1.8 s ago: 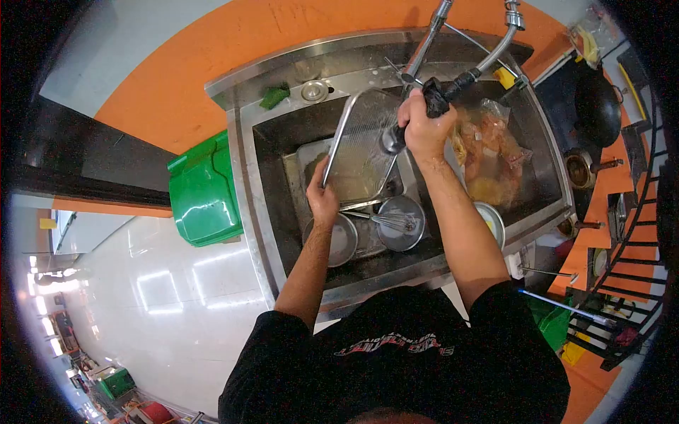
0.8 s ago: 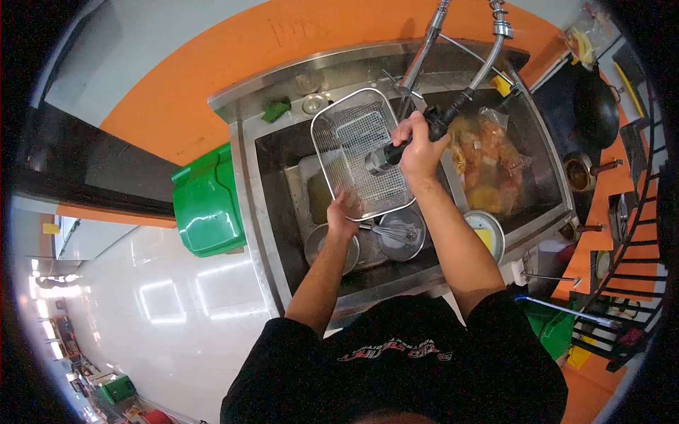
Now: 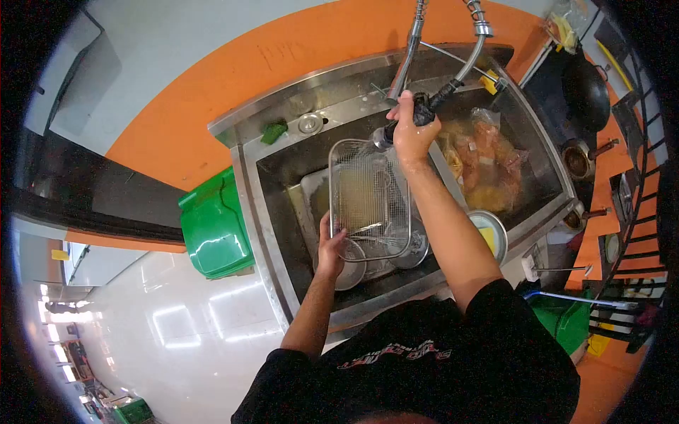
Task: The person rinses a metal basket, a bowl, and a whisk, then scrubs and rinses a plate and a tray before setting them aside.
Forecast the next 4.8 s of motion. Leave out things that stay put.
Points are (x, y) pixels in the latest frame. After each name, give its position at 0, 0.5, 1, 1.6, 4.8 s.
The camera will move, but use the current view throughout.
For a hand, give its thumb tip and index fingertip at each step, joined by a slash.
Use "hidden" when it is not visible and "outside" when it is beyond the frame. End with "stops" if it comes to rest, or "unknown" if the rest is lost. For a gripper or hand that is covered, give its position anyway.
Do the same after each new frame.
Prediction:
rectangular wire mesh basket: (369, 199) (361, 176) (341, 174) (346, 183) (619, 194)
black spray nozzle on hose: (414, 117) (398, 145) (430, 141) (423, 114) (423, 114)
left hand: (345, 230)/(334, 209) (355, 216)/(359, 185) (319, 204)/(312, 194) (298, 190)/(322, 180) (368, 270)/(356, 270)
right hand: (406, 91)/(400, 102) (390, 113)/(386, 124) (415, 140)/(439, 131) (399, 188)/(393, 172) (574, 184)/(570, 172)

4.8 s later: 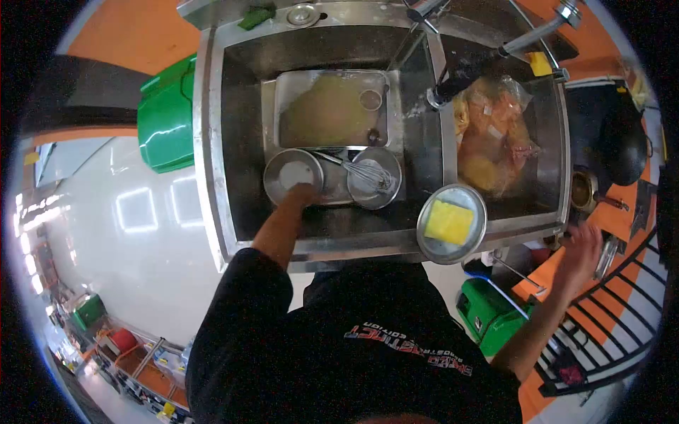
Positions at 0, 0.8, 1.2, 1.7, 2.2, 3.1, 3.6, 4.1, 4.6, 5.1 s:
black spray nozzle on hose: (456, 84) (407, 91) (418, 68) (412, 63) (421, 91) (406, 64) (422, 52) (427, 53) (424, 44) (426, 72)
steel mixing bowl: (293, 177) (333, 151) (356, 126) (357, 123) (344, 114) (328, 100) (348, 106) (348, 94) (355, 93) (325, 84)
left hand: (321, 197)/(309, 193) (325, 187)/(332, 174) (327, 173)/(341, 161) (332, 175)/(344, 163) (313, 98)/(330, 103) (330, 146)/(344, 135) (334, 158)/(361, 142) (338, 147)/(356, 135) (345, 152)/(373, 137) (328, 84)/(330, 94)
right hand: (588, 237)/(589, 220) (369, 74)/(376, 79) (382, 48)/(386, 57) (373, 40)/(379, 54) (382, 54)/(385, 73) (371, 34)/(372, 54) (393, 13)/(390, 33) (393, 27)/(394, 50) (384, 3)/(386, 25) (383, 40)/(389, 67)

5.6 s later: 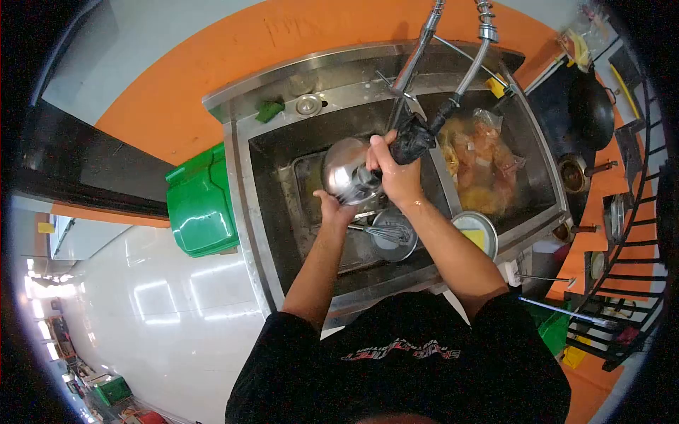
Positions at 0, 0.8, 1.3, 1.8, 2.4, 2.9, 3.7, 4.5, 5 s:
black spray nozzle on hose: (404, 146) (431, 131) (387, 135) (408, 129) (464, 135) (464, 135) (464, 135) (464, 135) (430, 128)
steel mixing bowl: (351, 172) (343, 186) (356, 200) (337, 192) (420, 170) (620, 172) hidden (627, 146) (627, 146)
left hand: (313, 186)/(342, 166) (317, 188)/(333, 176) (362, 194)/(357, 191) (301, 174)/(309, 175) (365, 181)/(386, 166) (376, 270)/(376, 275) unknown
right hand: (375, 134)/(383, 147) (401, 109)/(403, 124) (361, 133)/(366, 146) (396, 142)/(431, 133) (471, 145)/(443, 152) (635, 185)/(629, 183) unknown

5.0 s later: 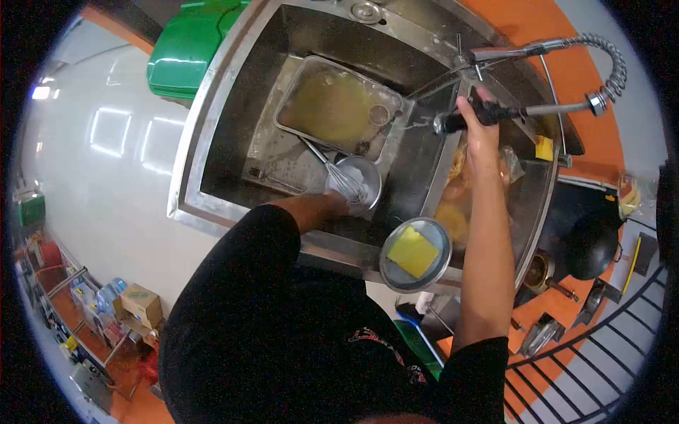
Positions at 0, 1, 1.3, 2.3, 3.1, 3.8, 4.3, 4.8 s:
black spray nozzle on hose: (474, 117) (440, 111) (439, 106) (434, 130) (484, 118) stops
steel mixing bowl: (353, 184) (356, 183) (358, 159) (323, 182) (336, 172) (323, 178) (333, 179) (331, 171)
steel mixing bowl: hidden (364, 186) (363, 161) (332, 186) (350, 180) (342, 187) (349, 187) (348, 180)
left hand: (339, 213)/(338, 206) (358, 157)/(350, 168) (340, 143)/(346, 152) (325, 184)/(323, 184) (343, 173)/(352, 174) (341, 185)/(348, 184) (338, 200)/(340, 194) (334, 210)/(336, 200)
right hand: (460, 99)/(473, 90) (414, 97)/(418, 109) (419, 86)/(420, 99) (418, 117)/(435, 115) (354, 170)/(368, 153) (348, 182)/(358, 161) (343, 188)/(367, 162) (335, 192)/(366, 162)

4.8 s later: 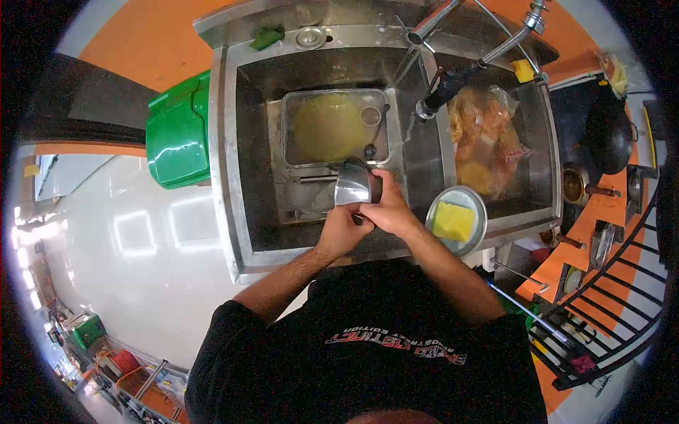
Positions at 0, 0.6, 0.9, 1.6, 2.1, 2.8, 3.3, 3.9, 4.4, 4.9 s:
black spray nozzle on hose: (446, 89) (446, 89) (446, 89) (446, 89) (446, 89) (446, 89) (446, 89) (446, 89) (449, 83) (405, 106)
steel mixing bowl: (353, 189) (350, 194) (350, 198) (348, 197) (347, 197) (320, 209) (302, 164) (287, 160) (301, 160) (335, 164)
steel mixing bowl: (370, 190) (371, 196) (369, 201) (369, 199) (369, 198) (340, 209) (337, 194) (360, 192) (346, 201) (346, 201)
left hand: (370, 218)/(368, 210) (365, 218)/(363, 211) (358, 217)/(358, 212) (359, 217)/(358, 209) (359, 221)/(355, 214) (323, 198)/(324, 195) (262, 163)/(270, 161) (249, 161)/(259, 159) (262, 162)/(276, 155) (294, 158)/(313, 154)
right hand: (364, 204)/(377, 168) (361, 209)/(376, 174) (364, 210)/(375, 178) (360, 209)/(374, 176) (354, 209)/(373, 176) (353, 189)/(346, 181) (354, 188)/(359, 172) (372, 194)/(385, 187) (434, 69)/(455, 77) (385, 83)/(391, 91)

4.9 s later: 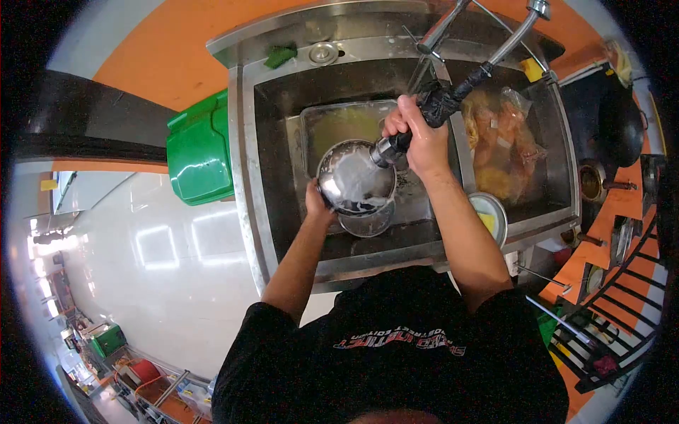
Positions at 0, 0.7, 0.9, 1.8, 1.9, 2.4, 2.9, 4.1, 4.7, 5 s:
black spray nozzle on hose: (419, 123) (432, 125) (446, 123) (464, 134) (464, 139) (472, 115) (494, 125) (426, 153) (427, 165) (435, 171)
steel mixing bowl: (356, 177) (354, 161) (351, 152) (360, 146) (364, 146) (363, 152) (376, 139) (365, 210) (359, 218) (346, 222)
left hand: (316, 173)/(334, 169) (321, 168)/(344, 156) (318, 165)/(341, 151) (356, 197)/(375, 177) (355, 197)/(375, 179) (348, 202)/(360, 191) (366, 187)/(379, 174) (378, 232)/(372, 233) (369, 237)/(368, 223) (368, 237)/(357, 234)
right hand: (399, 98)/(405, 106) (412, 94)/(418, 113) (433, 88)/(433, 103) (435, 100)/(441, 109) (429, 101)/(435, 111) (428, 78)/(430, 87) (436, 77)/(438, 89) (409, 119)/(408, 128) (408, 129)/(414, 140) (412, 134)/(419, 145)

